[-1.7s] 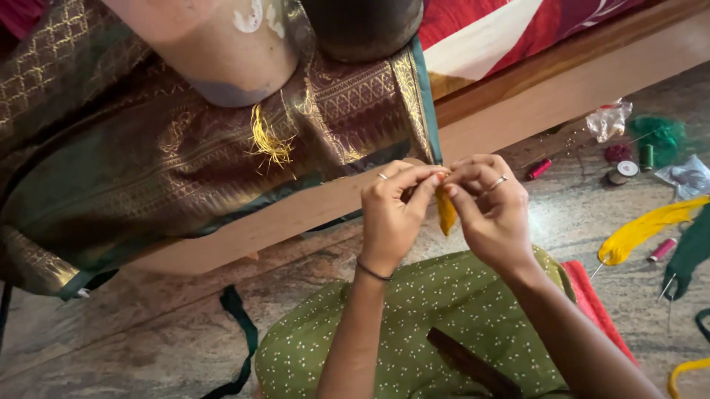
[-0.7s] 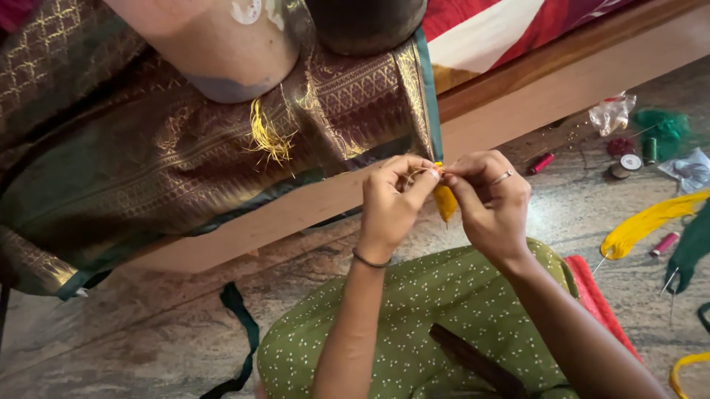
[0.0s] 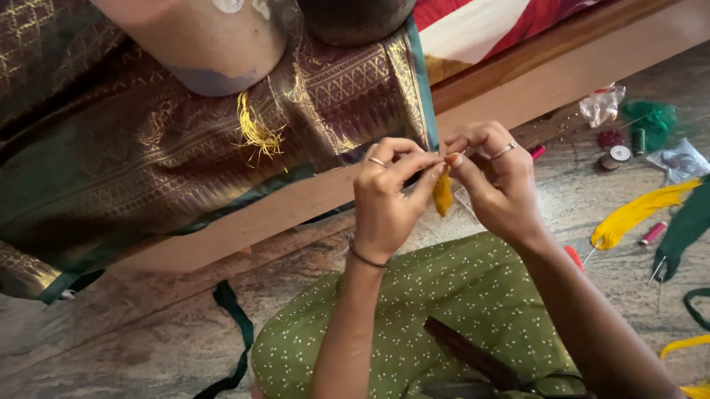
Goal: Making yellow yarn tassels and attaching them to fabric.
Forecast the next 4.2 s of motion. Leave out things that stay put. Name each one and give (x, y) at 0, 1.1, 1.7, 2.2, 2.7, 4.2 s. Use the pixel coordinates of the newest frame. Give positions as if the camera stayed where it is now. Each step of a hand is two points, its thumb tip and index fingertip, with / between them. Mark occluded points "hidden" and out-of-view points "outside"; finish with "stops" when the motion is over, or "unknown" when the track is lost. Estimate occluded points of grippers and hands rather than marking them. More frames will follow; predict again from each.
black-handled scissors: (510, 389) (510, 389) (510, 389) (510, 389) (526, 378) (498, 234)
yellow yarn bundle on a needle: (443, 193) (429, 179) (430, 188) (413, 172) (423, 178) (415, 183)
left hand: (440, 168)/(439, 157) (396, 151)/(396, 154) (407, 139)/(412, 165) (411, 170)/(399, 151) (409, 164)/(403, 172) (391, 173)/(396, 180)
right hand: (455, 158)/(455, 150) (439, 153)/(445, 149) (437, 139)/(434, 139) (470, 266)/(473, 260) (587, 398)/(582, 382) (522, 273)/(534, 276)

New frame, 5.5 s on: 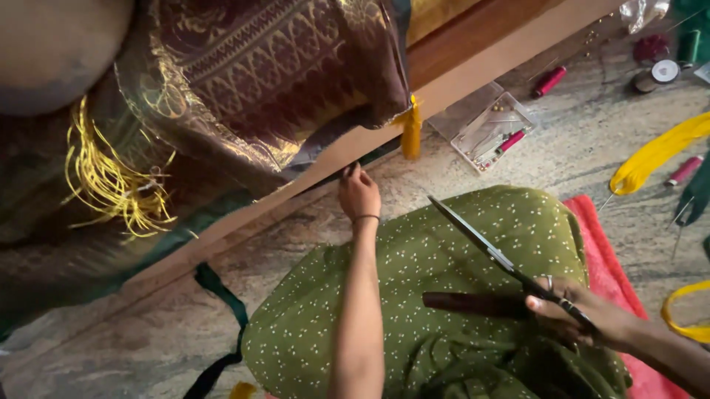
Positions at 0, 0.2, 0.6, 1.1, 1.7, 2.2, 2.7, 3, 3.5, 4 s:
black-handled scissors: (510, 267) (505, 262) (506, 274) (567, 222) (641, 237) (646, 220) (570, 238) (560, 252) (560, 226) (603, 303)
yellow yarn bundle on a needle: (412, 133) (412, 133) (412, 133) (418, 130) (454, 184) (413, 208) (402, 213) (400, 215) (406, 208) (397, 214)
light blue box of craft supplies: (355, 168) (352, 176) (361, 179) (356, 190) stops
left hand: (362, 172)/(358, 163) (376, 188)/(372, 175) (395, 198)/(395, 183) (410, 133)/(398, 113) (433, 135)/(452, 126) (409, 178)/(426, 176) (396, 184)/(416, 185) (391, 184)/(413, 182) (398, 179)/(418, 179) (382, 186)/(400, 184)
right hand: (530, 303)/(545, 312) (526, 298)/(540, 310) (520, 304)/(529, 312) (568, 267)/(570, 271) (621, 273)/(635, 258) (649, 265)/(680, 235) (605, 279)/(641, 221) (597, 284)/(602, 210) (604, 264)/(607, 197) (599, 322)/(629, 316)

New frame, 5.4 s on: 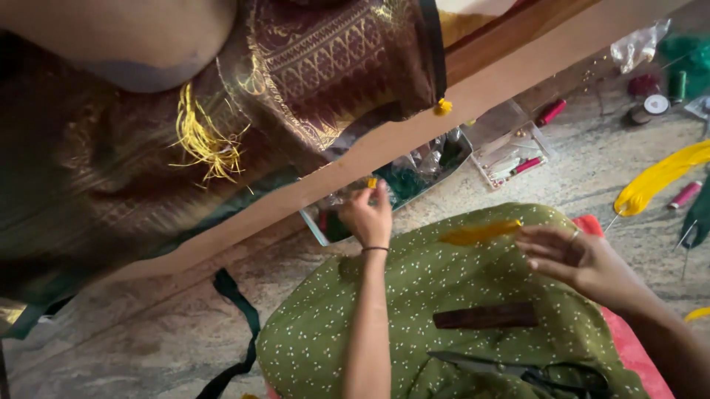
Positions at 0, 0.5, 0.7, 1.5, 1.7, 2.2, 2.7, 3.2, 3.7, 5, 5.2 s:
yellow yarn bundle on a needle: (481, 233) (517, 170) (483, 158) (459, 175) (438, 204) (435, 202) (431, 200) (430, 175) (452, 201) (431, 186) (426, 218)
small yellow tassel: (443, 107) (452, 136) (455, 144) (452, 141) (446, 145) (452, 152) (455, 141) (459, 142) hidden (449, 163) (443, 162)
left hand: (378, 187)/(374, 190) (434, 120)/(434, 130) (443, 128)/(446, 124) (415, 140)/(420, 139) (411, 145)/(416, 148) (419, 151)/(421, 159) (415, 146)/(421, 147) (418, 137)/(420, 145) (436, 144)/(421, 136) (420, 141)/(442, 133) (416, 149)/(444, 142)
right hand: (536, 262)/(523, 235) (517, 133)/(505, 120) (488, 128)/(478, 118) (457, 164)/(454, 157) (433, 168)/(424, 159) (440, 161)/(438, 149) (436, 152)/(431, 145) (477, 168)/(494, 137) (455, 139)/(454, 130) (445, 108)/(433, 101) (454, 68)/(439, 73)

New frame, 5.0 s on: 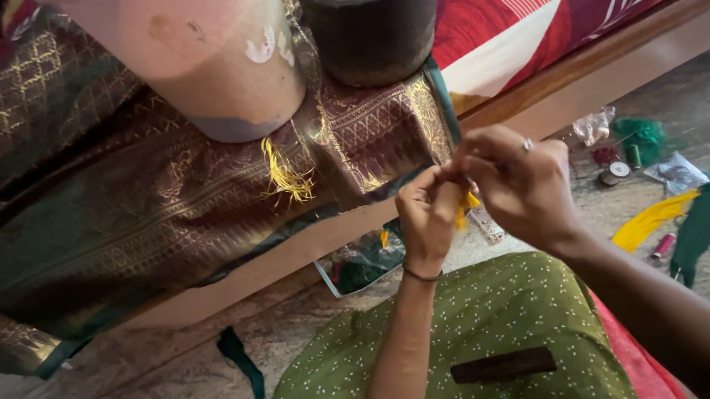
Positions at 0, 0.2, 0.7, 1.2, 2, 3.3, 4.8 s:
dark brown comb: (503, 365) (503, 365) (503, 365) (503, 365) (503, 365) (503, 365) (513, 240)
yellow yarn bundle on a needle: (461, 214) (459, 240) (474, 108) (501, 130) (442, 239) (448, 203) (438, 219)
small yellow tassel: (472, 199) (466, 200) (474, 198) (463, 200) hidden (468, 206) (449, 198)
left hand: (449, 182)/(467, 176) (446, 189)/(467, 183) (440, 189)/(470, 182) (438, 195)/(433, 161) (436, 201)/(421, 210) (445, 212)/(449, 202) (425, 187)/(434, 189)
right hand: (472, 154)/(462, 149) (477, 128)/(466, 130) (506, 11)/(499, 14) (608, 9)/(587, 42) (448, 204)/(439, 206) (448, 210)/(440, 209) (522, 250)/(510, 235)

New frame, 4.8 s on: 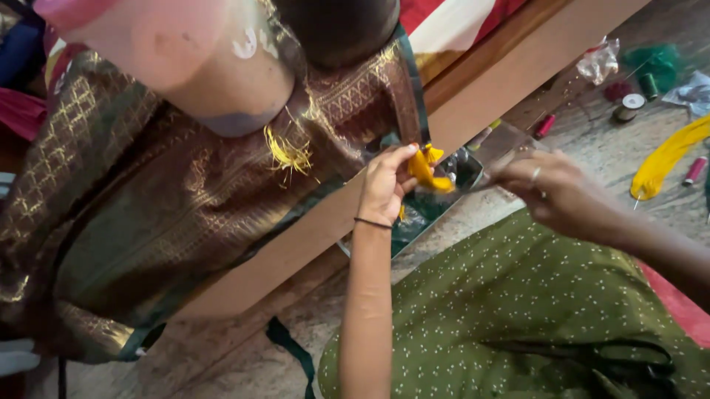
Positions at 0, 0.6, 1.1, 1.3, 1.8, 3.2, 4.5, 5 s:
dark brown comb: (494, 177) (495, 162) (487, 152) (486, 158) (490, 165) (532, 316) stops
yellow yarn bundle on a needle: (428, 175) (426, 170) (419, 180) (424, 167) (421, 184) (420, 148) (429, 189) (427, 183)
left hand: (410, 148)/(420, 149) (415, 148)/(426, 154) (417, 148)/(424, 153) (417, 146)/(424, 151) (418, 145)/(419, 149) (415, 147)/(425, 151) (419, 164)/(413, 164) (423, 154)/(423, 149)
right hand: (507, 187)/(494, 175) (491, 160)/(467, 158) (490, 148)/(471, 144) (489, 153)/(470, 152) (483, 159)/(464, 154) (421, 162)/(408, 160) (337, 132)/(333, 123) unknown

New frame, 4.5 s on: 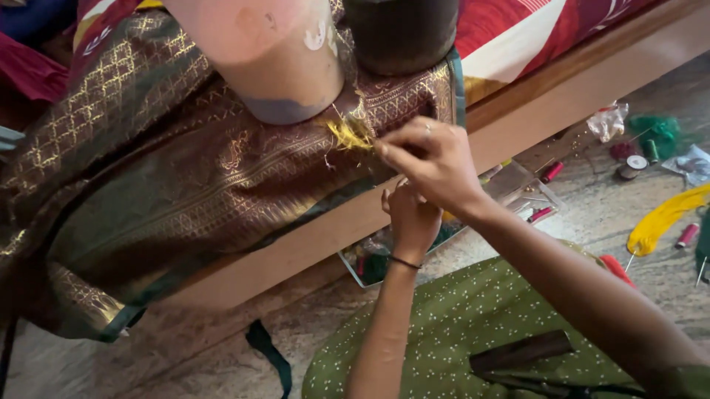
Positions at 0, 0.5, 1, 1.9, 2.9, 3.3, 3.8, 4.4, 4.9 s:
yellow yarn bundle on a needle: (447, 215) (448, 208) (453, 201) (456, 203) (458, 203) (446, 205) (465, 207) (455, 184) (469, 206)
left hand: (441, 190)/(435, 189) (449, 181)/(449, 178) (450, 176)/(450, 174) (454, 172)/(455, 169) (456, 178)/(457, 177) (454, 183)/(450, 184) (454, 182)/(465, 187) (458, 181)/(454, 182) (459, 187)/(460, 187)

